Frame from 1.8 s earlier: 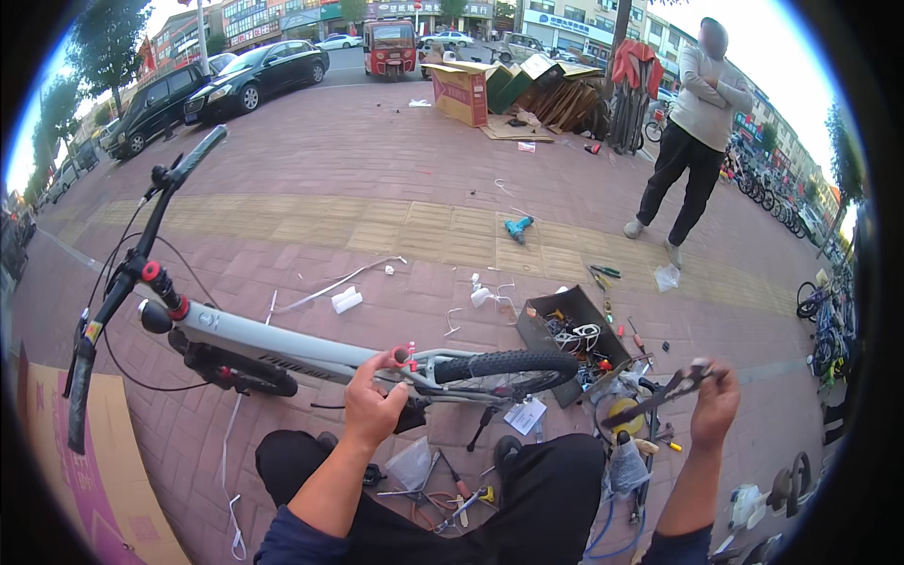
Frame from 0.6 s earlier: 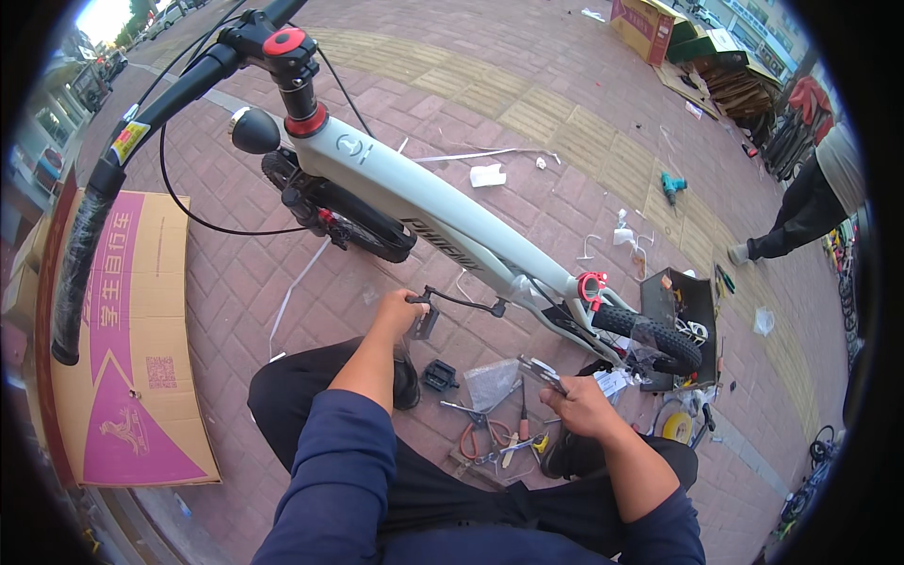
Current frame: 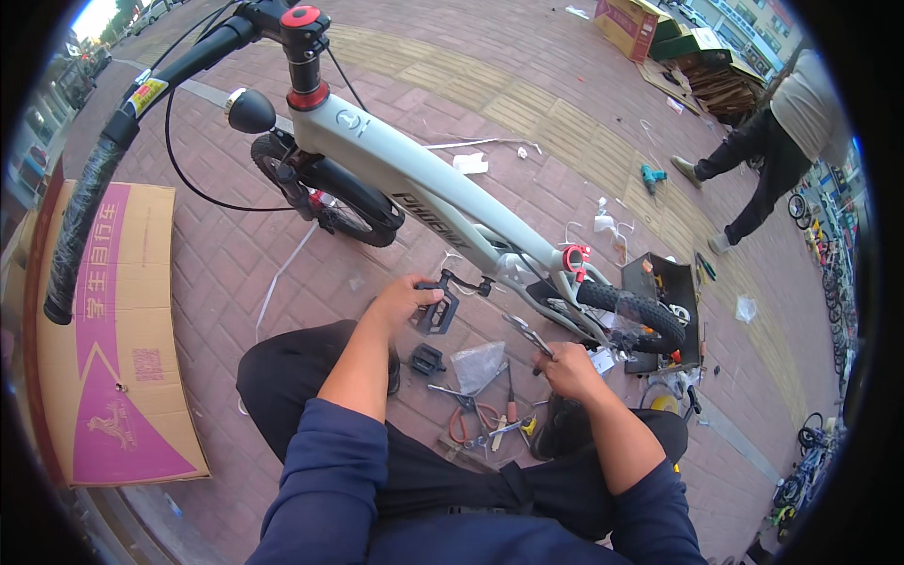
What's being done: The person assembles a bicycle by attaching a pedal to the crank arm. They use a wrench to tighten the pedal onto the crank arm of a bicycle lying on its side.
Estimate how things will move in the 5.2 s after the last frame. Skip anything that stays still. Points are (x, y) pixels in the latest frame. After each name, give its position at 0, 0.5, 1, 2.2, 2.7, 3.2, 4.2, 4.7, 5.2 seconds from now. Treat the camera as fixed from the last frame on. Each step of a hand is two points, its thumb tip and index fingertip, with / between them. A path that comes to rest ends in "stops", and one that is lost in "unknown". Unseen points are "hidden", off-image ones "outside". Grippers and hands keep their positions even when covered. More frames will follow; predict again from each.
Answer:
long flat pedal wrench with black handle: (533, 339) (536, 333) (527, 333) (559, 333) (537, 299) (622, 332) (480, 296) (500, 347) (472, 311)
black bicycle pedal: (436, 311) (475, 332) (477, 335) (482, 336) (480, 336) (519, 356) (411, 297) (454, 349) (437, 324)
left hand: (439, 294)/(439, 288) (483, 314)/(487, 312) (486, 315)/(492, 315) (492, 316)/(489, 317) (489, 320)/(489, 321) (529, 342)/(520, 336) (417, 286)/(406, 281) (460, 335)/(453, 330) (443, 314)/(432, 307)
right hand: (534, 357)/(543, 364) (537, 349)/(547, 356) (525, 349)/(537, 351) (612, 372)/(608, 350) (529, 310)/(534, 292) (622, 328)/(622, 329) (483, 302)/(484, 298) (509, 368)/(514, 358) (483, 333)/(488, 324)

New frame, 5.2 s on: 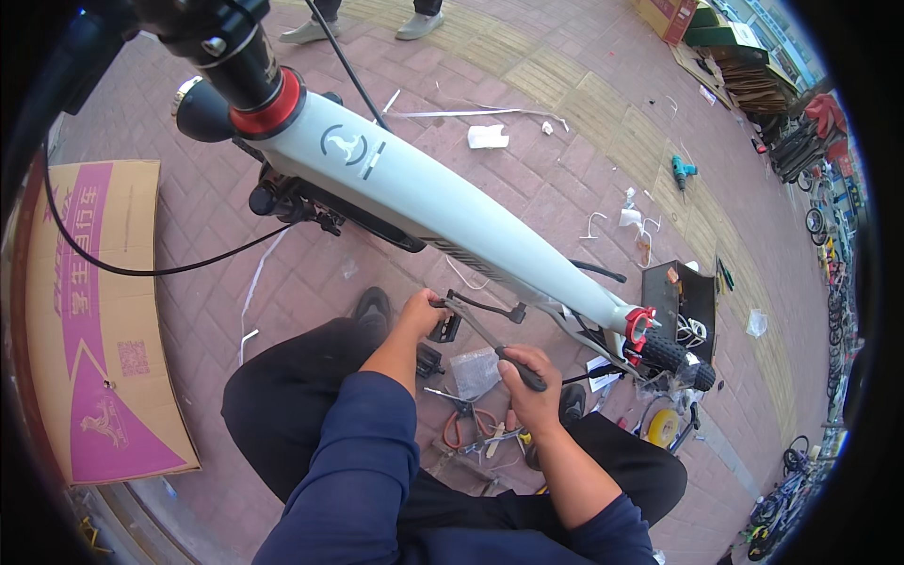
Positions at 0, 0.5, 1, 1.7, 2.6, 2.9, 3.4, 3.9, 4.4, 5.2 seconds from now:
long flat pedal wrench with black handle: (490, 339) (496, 343) (628, 412) (496, 421) (585, 373) (624, 392) (604, 385) (584, 375) (575, 366) (629, 392)
black bicycle pedal: (444, 325) (430, 322) (495, 360) hidden (485, 357) stops
left hand: (451, 314)/(439, 305) (433, 311)/(428, 301) (501, 348)/(490, 332) (502, 340)/(508, 306) (494, 340)/(497, 328) (502, 329)/(499, 324) (490, 317)/(496, 321) (501, 340)/(499, 315) (502, 341)/(512, 309) (504, 342)/(513, 310)
right hand: (501, 367)/(506, 355) (517, 371)/(518, 357) (666, 427)/(648, 413) (491, 414)/(511, 404) (648, 400)/(641, 399) (673, 412)/(667, 411) (673, 414)/(662, 414) (657, 405)/(646, 404) (641, 393)/(632, 389) (688, 398)/(676, 403)

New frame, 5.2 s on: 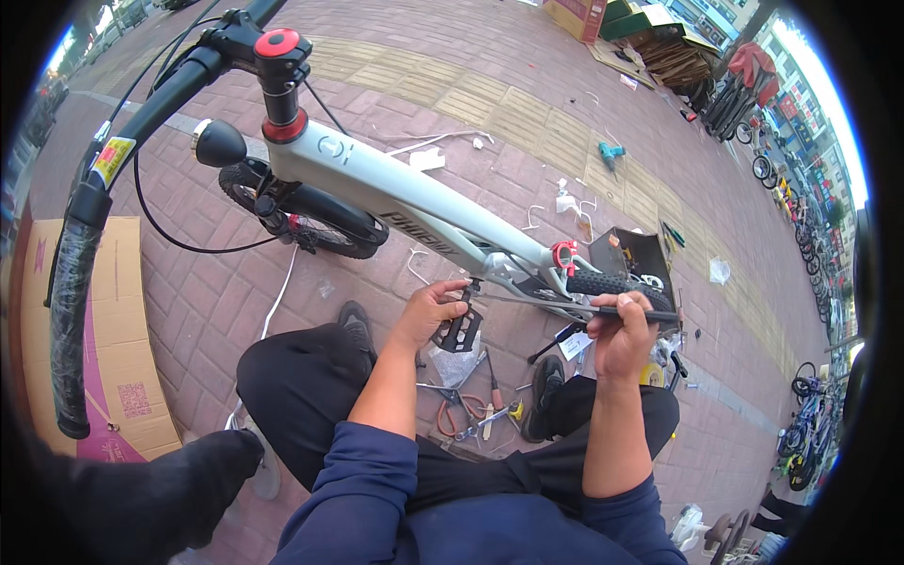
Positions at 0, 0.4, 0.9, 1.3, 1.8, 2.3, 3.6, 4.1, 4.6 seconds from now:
long flat pedal wrench with black handle: (572, 307) (536, 319) (450, 253) (559, 315) (538, 295) (581, 309) (583, 335) (578, 339) (509, 340)
black bicycle pedal: (458, 328) (459, 328) (443, 339) (456, 328) (455, 331) (458, 329) (485, 339) (520, 350) hidden
left hand: (465, 308)/(468, 283) (466, 307)/(469, 284) (460, 303)/(462, 280) (463, 307)/(466, 284) (462, 310)/(466, 288) (465, 309)/(468, 285) (496, 326)/(489, 324) (523, 342)/(511, 339) (425, 319)/(417, 310)
right hand: (625, 297)/(617, 304) (600, 325)/(592, 323) (425, 258)/(446, 256) (611, 311)/(606, 315) (535, 275)/(531, 293) (610, 292)/(601, 301) (624, 333)/(617, 336) (595, 337)/(587, 341) (497, 330)/(492, 329)

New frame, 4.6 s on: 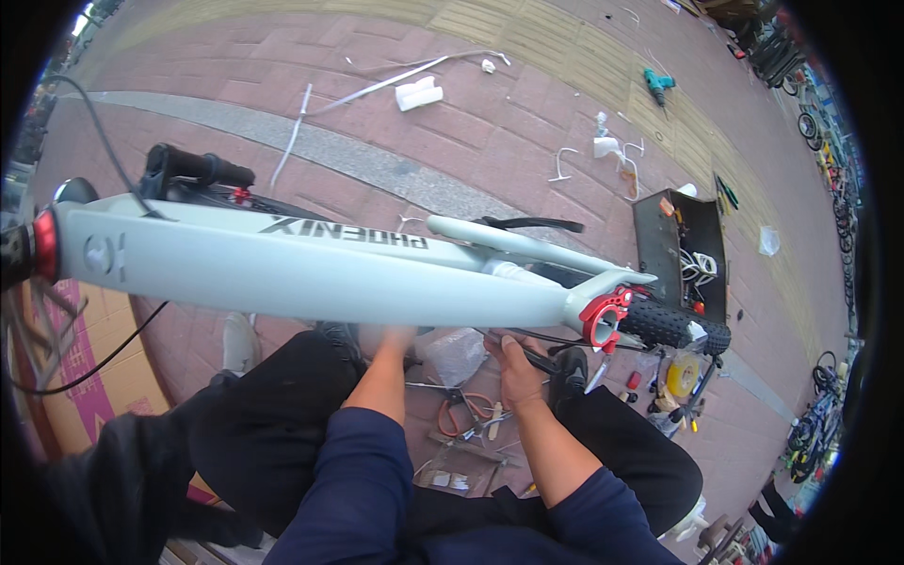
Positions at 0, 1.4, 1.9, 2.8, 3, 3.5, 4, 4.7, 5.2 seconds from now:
long flat pedal wrench with black handle: (523, 352) (674, 429) (665, 444) (646, 439) (636, 437) (640, 434) (601, 441) (603, 415) (666, 417)
black bicycle pedal: hidden (530, 399) (563, 459) (451, 388) (451, 388) (451, 388) (451, 388) (451, 388) hidden
black bicycle pedal: (398, 354) (398, 354) (398, 354) (398, 354) (405, 357) (479, 365) (540, 521) (503, 410) (516, 400)
left hand: (426, 300)/(415, 289) (535, 398)/(531, 378) (559, 447)/(562, 429) (434, 361)/(426, 355) (400, 348)/(400, 334) (469, 369)/(469, 351) (524, 453)/(539, 420) (506, 366)/(504, 351) (519, 356)/(520, 348)
right hand: (508, 339)/(502, 334) (731, 436)/(716, 437) (700, 430)/(685, 439) (678, 426)/(667, 436) (665, 433)/(654, 440) (655, 417)/(647, 431) (566, 442)/(574, 426) (583, 402)/(584, 390) (710, 400)/(683, 402)

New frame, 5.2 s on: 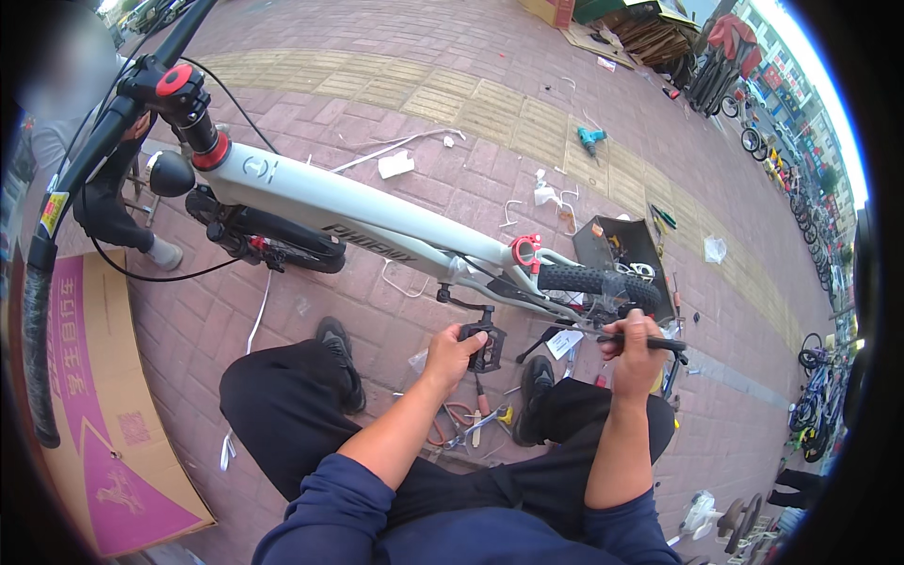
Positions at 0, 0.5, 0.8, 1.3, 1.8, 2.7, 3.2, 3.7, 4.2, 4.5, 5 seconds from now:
long flat pedal wrench with black handle: (605, 339) (590, 333) (573, 331) (607, 332) (560, 329) (593, 328) (568, 324) (557, 322) (553, 332) (564, 328) (461, 326)
black bicycle pedal: (483, 346) (484, 346) (483, 346) (487, 346) (486, 344) (486, 347) (486, 346) (481, 346) (480, 349) (493, 348) (427, 338)
left hand: (484, 335)/(484, 332) (485, 335)/(486, 332) (485, 333)/(485, 332) (490, 333)/(490, 332) (488, 333)/(489, 332) (485, 333)/(486, 332) (486, 332)/(485, 334) (483, 334)/(480, 336) (482, 335)/(481, 335) (497, 335)/(496, 337) (431, 338)/(420, 335)
right hand: (633, 313)/(616, 326) (645, 313)/(621, 323) (549, 314)/(551, 326) (648, 306)/(636, 319) (621, 320)/(615, 326) (640, 308)/(629, 317) (626, 308)/(618, 320) (617, 308)/(611, 314) (610, 322)/(601, 330) (552, 311)/(560, 324) (463, 334)/(468, 330)

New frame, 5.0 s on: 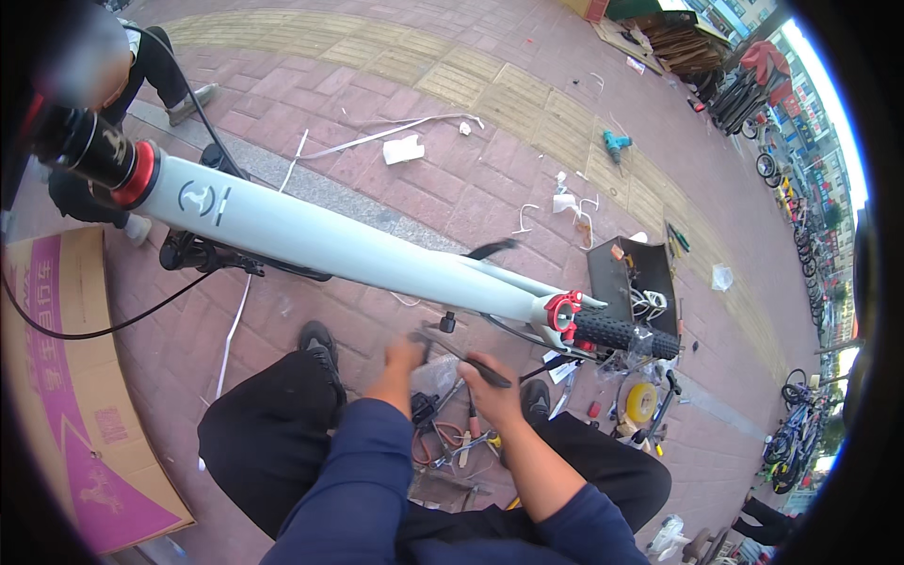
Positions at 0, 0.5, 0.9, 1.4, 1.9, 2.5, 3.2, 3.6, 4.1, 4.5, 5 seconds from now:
long flat pedal wrench with black handle: (463, 356) (599, 398) (516, 362) (590, 389) (583, 380) (618, 384) (604, 381) (521, 362) (459, 334) (400, 308) (466, 339)
black bicycle pedal: (420, 346) (449, 389) (474, 381) (433, 433) (493, 411) (483, 418) (498, 405) (362, 394) (396, 346) (396, 350) (368, 348)
left hand: (424, 348)/(413, 342) (385, 360)/(373, 320) (318, 254)/(315, 223) (321, 211)/(311, 191) (318, 219)/(300, 199) (325, 211)/(307, 193) (317, 204)/(296, 185) (321, 200)/(299, 186) (330, 193)/(308, 178) (333, 190)/(310, 175) (336, 200)/(319, 189)
right hand: (465, 367)/(470, 360) (593, 390)/(585, 397) (506, 359)/(511, 359) (631, 380)/(612, 387) (573, 374)/(574, 380) (630, 380)/(618, 384) (598, 378)/(593, 380) (525, 359)/(516, 361) (460, 334)/(457, 338) (404, 314)/(413, 318) (531, 344)/(515, 347)

